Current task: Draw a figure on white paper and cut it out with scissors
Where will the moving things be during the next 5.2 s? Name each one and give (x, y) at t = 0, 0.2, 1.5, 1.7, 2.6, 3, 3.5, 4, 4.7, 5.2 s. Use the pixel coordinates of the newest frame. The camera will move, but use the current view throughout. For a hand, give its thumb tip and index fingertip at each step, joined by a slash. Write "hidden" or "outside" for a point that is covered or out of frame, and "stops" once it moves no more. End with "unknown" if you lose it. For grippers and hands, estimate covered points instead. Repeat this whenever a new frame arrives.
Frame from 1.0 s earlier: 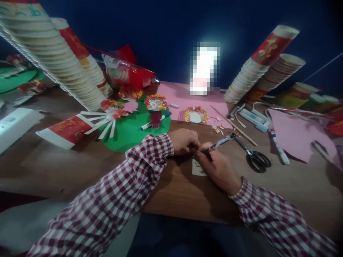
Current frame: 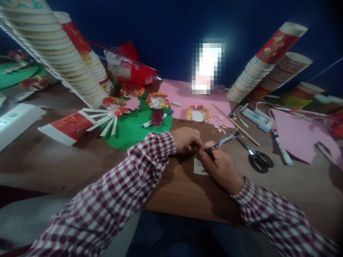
black and silver pen: (220, 142) (219, 142) (220, 142) (220, 142) (235, 142) (230, 152) (227, 153) stops
left hand: (195, 149)/(199, 152) (195, 149)/(199, 152) (194, 149)/(199, 153) (194, 149)/(199, 153) (199, 152)/(203, 150) (199, 152)/(206, 150) stops
right hand: (201, 153)/(200, 155) (200, 153)/(200, 156) (200, 153)/(199, 157) (200, 154)/(199, 157) (211, 150)/(209, 153) (206, 158)/(205, 157) (204, 158)/(203, 158) stops

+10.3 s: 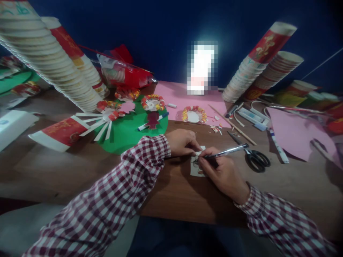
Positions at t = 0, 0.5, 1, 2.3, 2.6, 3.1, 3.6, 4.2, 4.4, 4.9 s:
black and silver pen: (222, 153) (223, 153) (223, 152) (222, 152) (222, 152) (231, 150) (249, 162) (229, 162) stops
white paper figure cutout: (198, 161) (198, 161) (198, 161) (198, 161) (197, 161) (200, 163) (200, 160) (198, 153) (196, 150) (174, 137)
left hand: (196, 153)/(202, 151) (195, 153)/(202, 152) (196, 153)/(202, 152) (196, 153)/(203, 151) (196, 153)/(203, 151) (195, 153)/(202, 151) (196, 147)/(201, 148) (199, 149)/(198, 142) (196, 146)/(197, 138) (175, 129)/(178, 127)
right hand: (200, 159)/(199, 160) (201, 159)/(200, 160) (201, 159)/(200, 160) (200, 159)/(200, 161) (200, 159)/(200, 160) (206, 156)/(205, 158) (230, 146)/(224, 140) (228, 152)/(221, 145) stops

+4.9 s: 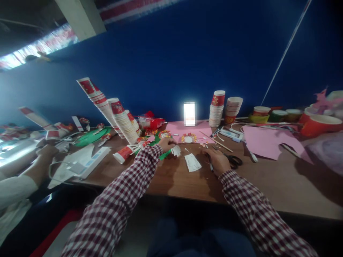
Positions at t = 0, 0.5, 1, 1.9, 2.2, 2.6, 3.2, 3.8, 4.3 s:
black and silver pen: (210, 163) (208, 161) (215, 151) (210, 151) (200, 156) stops
left hand: (175, 146)/(178, 145) (177, 149)/(180, 149) (184, 171)/(185, 166) (190, 182)/(190, 170) stops
right hand: (207, 156)/(203, 152) (208, 155)/(203, 152) (204, 152)/(201, 152) (196, 153)/(197, 152) (190, 158)/(190, 156) (192, 159)/(193, 161) stops

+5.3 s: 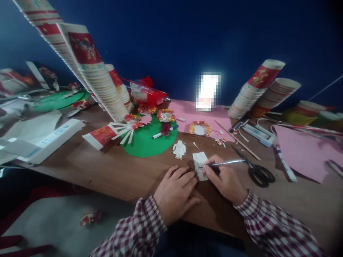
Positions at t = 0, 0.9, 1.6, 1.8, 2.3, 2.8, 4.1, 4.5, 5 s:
black and silver pen: (225, 163) (222, 163) (223, 163) (223, 163) (222, 163) (223, 164) (223, 164) (239, 160) (275, 168)
right hand: (206, 167)/(206, 168) (205, 167)/(205, 168) (205, 167)/(205, 167) (204, 167)/(205, 167) (205, 168)/(206, 169) (204, 167)/(205, 169) (205, 167)/(205, 169) (214, 160)/(214, 164) (232, 153)/(228, 150)

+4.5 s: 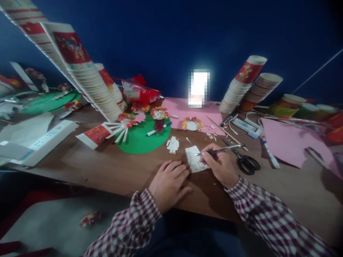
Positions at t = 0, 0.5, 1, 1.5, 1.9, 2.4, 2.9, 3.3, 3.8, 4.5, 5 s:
black and silver pen: (221, 149) (251, 154) (225, 167) (211, 158) (211, 158) (211, 158) (206, 152) (220, 157) (232, 161) (233, 154) (223, 159)
small white paper piece: (196, 158) (194, 159) (194, 159) (194, 159) (194, 159) (195, 161) (194, 160) (194, 160) (194, 160) (195, 164) (195, 166)
left hand: (192, 189)/(193, 171) (193, 191)/(196, 174) (193, 192)/(195, 176) (192, 191)/(193, 177) (193, 191)/(194, 178) (192, 191)/(193, 179) (192, 191)/(192, 177) (193, 194)/(195, 174) (191, 187)/(191, 171) (197, 154)/(200, 155) (198, 157)/(201, 157)
right hand: (203, 152)/(204, 156) (219, 145)/(216, 142) (221, 149)/(212, 138) (223, 150)/(215, 138) (216, 165)/(214, 165) (209, 174)/(207, 171) (206, 147)/(201, 148) (222, 149)/(219, 147) (220, 158)/(215, 157) (217, 155)/(219, 155) (207, 164)/(208, 165)

